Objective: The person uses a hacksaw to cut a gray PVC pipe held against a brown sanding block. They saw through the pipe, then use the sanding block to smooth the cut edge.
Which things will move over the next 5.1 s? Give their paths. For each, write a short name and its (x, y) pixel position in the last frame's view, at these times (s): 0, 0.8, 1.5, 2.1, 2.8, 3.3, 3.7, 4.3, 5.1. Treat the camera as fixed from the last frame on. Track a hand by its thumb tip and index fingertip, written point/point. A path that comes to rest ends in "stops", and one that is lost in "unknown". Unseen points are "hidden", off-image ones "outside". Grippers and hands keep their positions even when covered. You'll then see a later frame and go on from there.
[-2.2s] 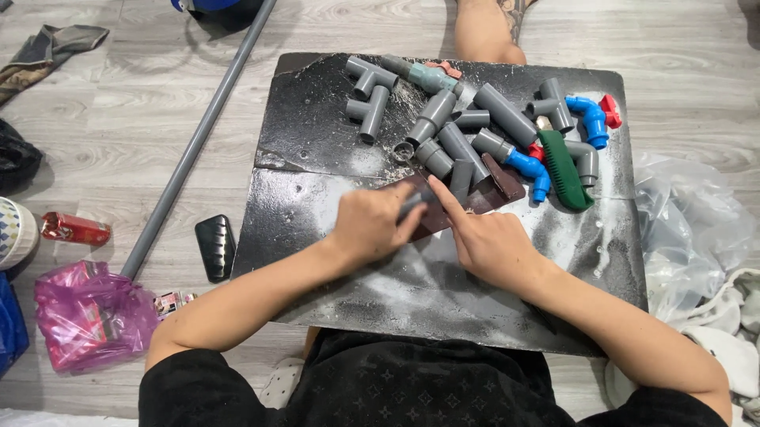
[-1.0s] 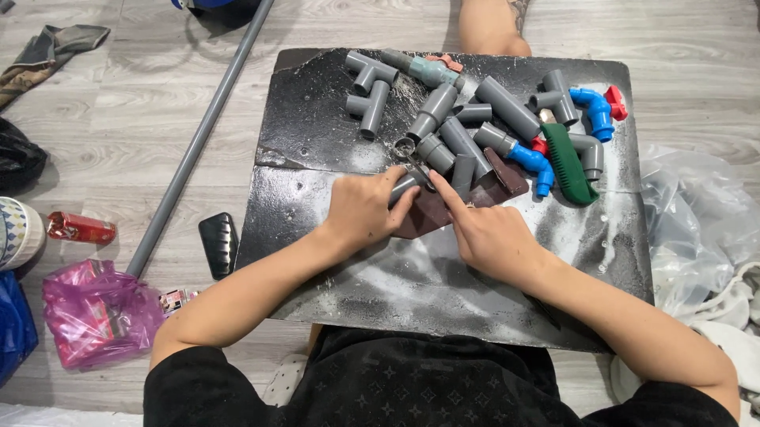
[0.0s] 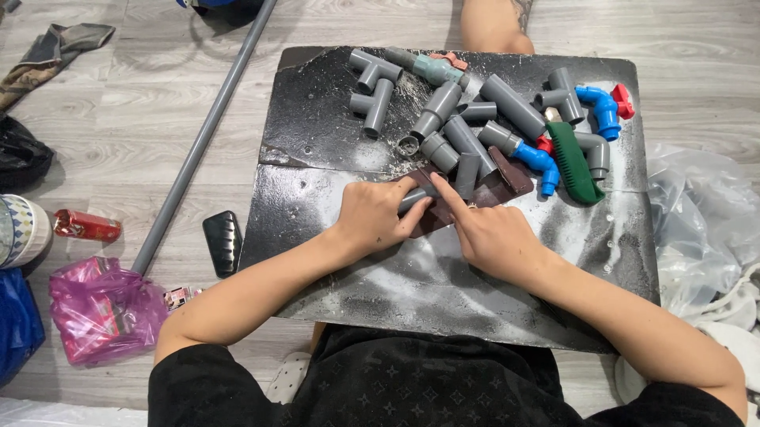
hacksaw blade: (436, 191) (440, 193) (447, 197) (449, 197) (450, 199) (449, 202) stops
right hand: (463, 217)/(439, 171) (463, 216)/(439, 174) (455, 210)/(461, 216) (458, 208)/(464, 218) stops

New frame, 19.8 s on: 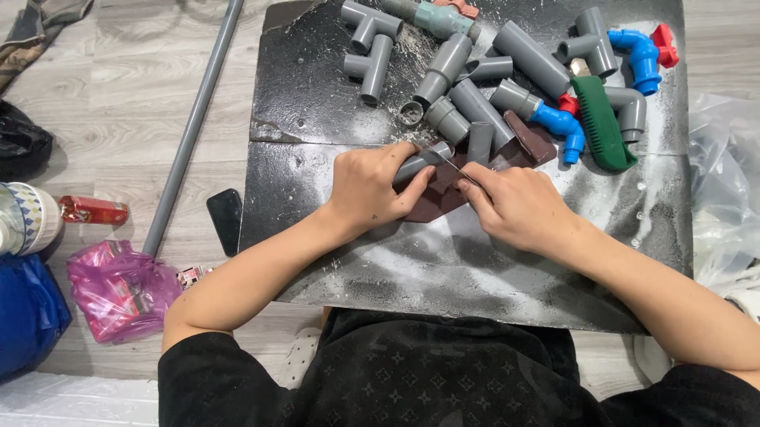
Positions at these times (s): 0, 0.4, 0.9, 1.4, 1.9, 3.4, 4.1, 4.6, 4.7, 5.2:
right hand: (466, 183)/(475, 196) (468, 179)/(476, 195) (466, 181)/(475, 195) (467, 182)/(474, 195) (468, 179)/(477, 193) (467, 180)/(486, 210) (469, 180)/(483, 212) (471, 177)/(486, 209) stops

